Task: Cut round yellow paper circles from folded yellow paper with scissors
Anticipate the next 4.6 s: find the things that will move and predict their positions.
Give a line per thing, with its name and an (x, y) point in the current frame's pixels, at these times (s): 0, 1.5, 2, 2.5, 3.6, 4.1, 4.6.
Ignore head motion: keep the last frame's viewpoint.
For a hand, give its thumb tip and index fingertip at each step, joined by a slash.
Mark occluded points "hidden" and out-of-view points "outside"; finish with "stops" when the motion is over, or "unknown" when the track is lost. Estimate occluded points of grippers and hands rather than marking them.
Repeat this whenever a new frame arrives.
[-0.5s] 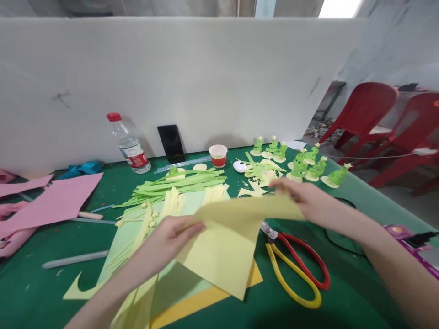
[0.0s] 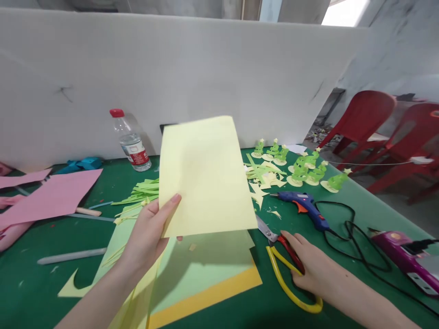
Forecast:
scissors with red and yellow handles: (287, 256) hidden hidden (253, 231) (263, 234) (274, 245) (294, 243)
folded pale yellow paper: (204, 181) hidden (162, 170) (173, 177) (186, 178) (185, 178) (169, 171)

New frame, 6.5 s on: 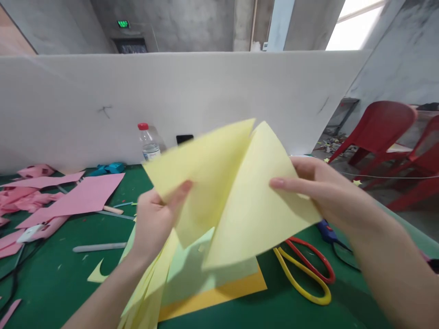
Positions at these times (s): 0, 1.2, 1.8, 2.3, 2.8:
folded pale yellow paper: (237, 192) (238, 211) (185, 191) (207, 216) (204, 225)
pale yellow half sheet: hidden hidden (278, 183) (266, 205) (259, 230)
left hand: (193, 184)/(189, 188) (173, 189)/(169, 206) (159, 181)/(161, 189) (198, 205)/(194, 202) (203, 204)/(199, 210)
right hand: (265, 180)/(256, 173) (289, 165)/(293, 170) (295, 162)/(294, 163) (274, 172)/(274, 175) (268, 199)/(273, 206)

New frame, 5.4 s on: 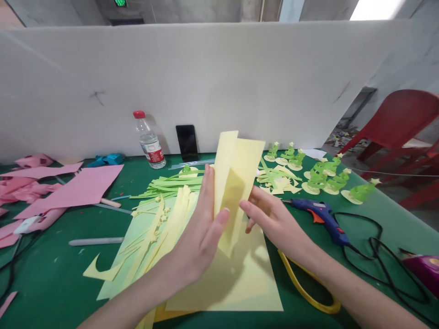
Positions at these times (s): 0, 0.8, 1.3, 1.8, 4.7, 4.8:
folded pale yellow paper: (235, 183) (217, 249) (220, 252) (224, 254) (255, 256) (257, 257)
left hand: (226, 203)/(210, 167) (228, 213)/(229, 208) (228, 206)/(225, 195) (236, 216)/(231, 209) (203, 239)/(213, 257) (193, 203)/(198, 217)
right hand: (236, 201)/(225, 198) (227, 229)/(227, 242) (235, 216)/(243, 226) (244, 209)/(260, 234) (282, 178)/(286, 200) (279, 183)/(282, 205)

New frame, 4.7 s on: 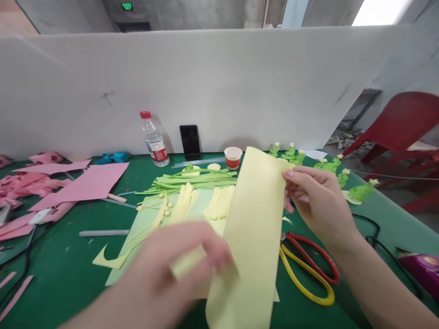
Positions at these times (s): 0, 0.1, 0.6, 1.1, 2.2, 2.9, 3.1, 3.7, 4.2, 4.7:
folded pale yellow paper: (252, 242) (254, 243) (269, 237) (262, 235) (226, 249) (226, 248) (227, 248) (221, 250) (226, 246) (222, 239)
left hand: (206, 224)/(214, 242) (198, 194)/(201, 207) (158, 219)/(157, 222) (179, 227)/(178, 237) (232, 225)/(233, 220) (234, 226)/(233, 218) (235, 223)/(234, 215) (232, 223)/(229, 225) (229, 213)/(208, 231) (227, 204)/(227, 212)
right hand: (279, 173)/(282, 193) (276, 177)/(278, 197) (285, 172)/(294, 188) (281, 172)/(287, 189) (248, 216)/(261, 245) (247, 213)/(249, 231) (247, 215)/(249, 233) (254, 193)/(246, 219) (249, 207)/(257, 231) (253, 195)/(255, 210)

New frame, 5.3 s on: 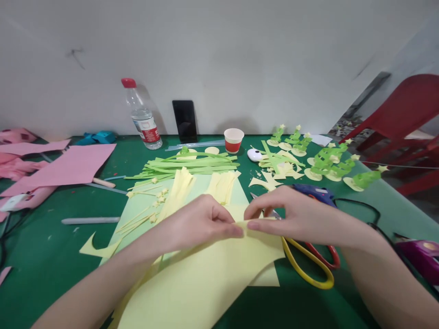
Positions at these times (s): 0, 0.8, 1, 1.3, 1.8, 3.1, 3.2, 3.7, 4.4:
folded pale yellow paper: (206, 274) (215, 283) (218, 283) (233, 278) (229, 280) (273, 257) (286, 241) (238, 233) (232, 234)
left hand: (243, 236)/(214, 243) (244, 253)/(203, 249) (236, 254)/(196, 248) (234, 258)/(199, 257) (240, 257)/(203, 246) (219, 240)/(193, 255) (206, 212)/(202, 231) (227, 227)/(235, 227) (220, 221)/(221, 227)
right hand: (244, 223)/(244, 232) (252, 224)/(260, 234) (253, 223)/(280, 237) (265, 223)/(293, 239) (263, 222)/(290, 234) (264, 226)/(292, 236) (271, 216)/(300, 228) (245, 224)/(249, 244) (249, 228)/(261, 251)

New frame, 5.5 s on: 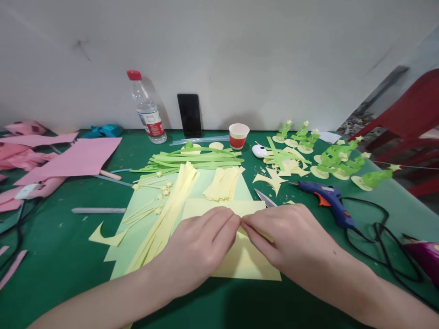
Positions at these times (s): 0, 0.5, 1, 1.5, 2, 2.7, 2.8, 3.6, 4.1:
folded pale yellow paper: (241, 229) (236, 210) (241, 212) (258, 210) (235, 207) (226, 199) (226, 206) (228, 191) (221, 186)
left hand: (230, 229)/(237, 224) (214, 196)/(217, 201) (228, 210)/(231, 212) (229, 219)/(233, 218) (205, 194)/(204, 205) (202, 199)/(206, 202) (207, 208)/(213, 208) (187, 189)/(187, 192) (187, 192)/(189, 195)
right hand: (254, 221)/(262, 246) (263, 215)/(266, 234) unknown

